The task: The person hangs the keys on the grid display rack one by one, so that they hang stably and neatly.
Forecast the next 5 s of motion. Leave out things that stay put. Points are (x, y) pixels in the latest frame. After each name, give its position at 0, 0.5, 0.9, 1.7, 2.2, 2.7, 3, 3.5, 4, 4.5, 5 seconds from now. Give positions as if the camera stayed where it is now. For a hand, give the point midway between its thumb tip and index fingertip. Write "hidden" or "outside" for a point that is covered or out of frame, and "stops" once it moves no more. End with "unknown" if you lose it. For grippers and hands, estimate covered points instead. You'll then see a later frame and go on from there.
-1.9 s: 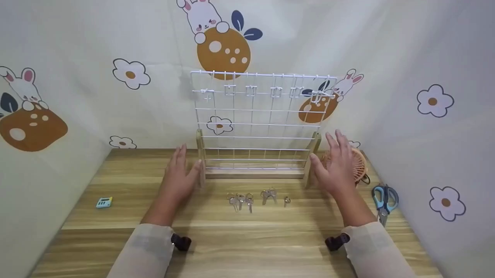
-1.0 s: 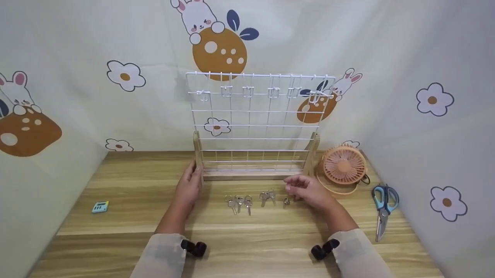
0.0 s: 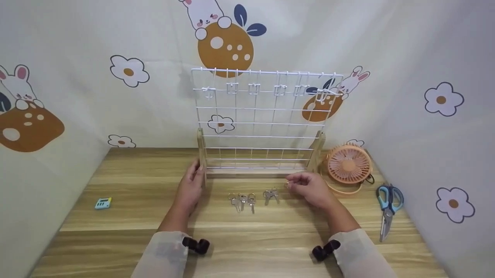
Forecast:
small silver key with ring: (288, 186) (256, 157) (215, 113) (210, 96) stops
silver key with ring: (275, 195) (275, 195) (275, 195) (275, 195) (275, 195) (275, 195) (275, 195) (276, 196) (276, 196) (276, 191) (257, 161)
right hand: (284, 186) (254, 154) (214, 109) (225, 119) (262, 166) (271, 183) (272, 188) (271, 191) (270, 193) (272, 182) (259, 155)

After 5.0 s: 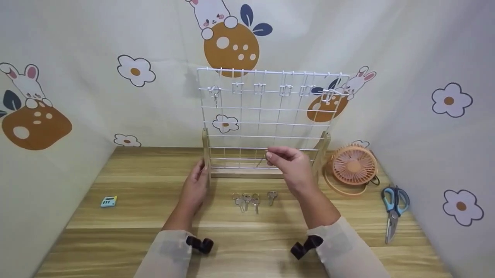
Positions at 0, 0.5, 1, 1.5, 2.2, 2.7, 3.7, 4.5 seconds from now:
silver key with ring: (261, 161) (241, 112) (236, 100) (236, 95) stops
silver key with ring: (271, 198) (271, 198) (271, 198) (271, 198) (271, 198) (271, 198) (275, 199) (271, 164)
right hand: (264, 155) (243, 101) (237, 89) (244, 113) (270, 168) (269, 182) (264, 195) (269, 156)

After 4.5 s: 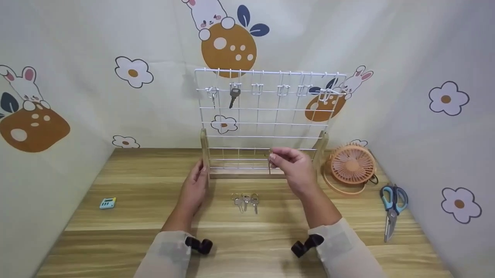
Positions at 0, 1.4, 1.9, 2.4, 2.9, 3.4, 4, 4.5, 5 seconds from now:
silver key with ring: (270, 164) (256, 98) stops
silver key with ring: (255, 204) (255, 204) (255, 204) (255, 204) (255, 204) (255, 205) (256, 202) (265, 171) (285, 124)
right hand: (267, 156) (265, 116) (261, 162) (255, 181) (250, 196) (250, 199) (252, 193) (264, 165) (286, 115)

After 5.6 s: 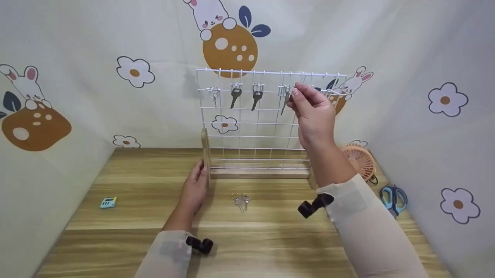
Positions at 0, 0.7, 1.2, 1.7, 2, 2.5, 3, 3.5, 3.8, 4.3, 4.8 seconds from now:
silver key with ring: (246, 202) (246, 202) (246, 202) (246, 202) (246, 202) (246, 202) (249, 177) (281, 140) (303, 110) (305, 99) (304, 96)
right hand: (289, 90) (278, 105) (256, 148) (243, 178) (242, 187) (240, 196) (249, 173) (281, 132) (305, 98) (310, 88) (303, 101)

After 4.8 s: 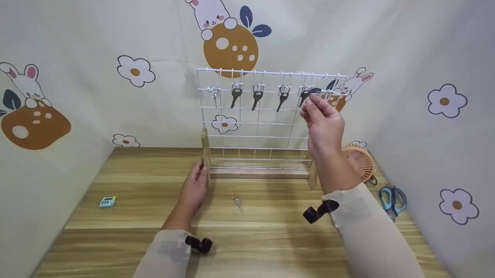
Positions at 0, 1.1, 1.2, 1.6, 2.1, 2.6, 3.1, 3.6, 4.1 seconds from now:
silver key with ring: (238, 203) (238, 203) (238, 203) (238, 203) (239, 202) (251, 168) (305, 134) (339, 112) (335, 110)
right hand: (303, 101) (234, 182) (233, 184) (230, 195) (231, 194) (249, 161) (308, 125) (346, 98) (341, 100)

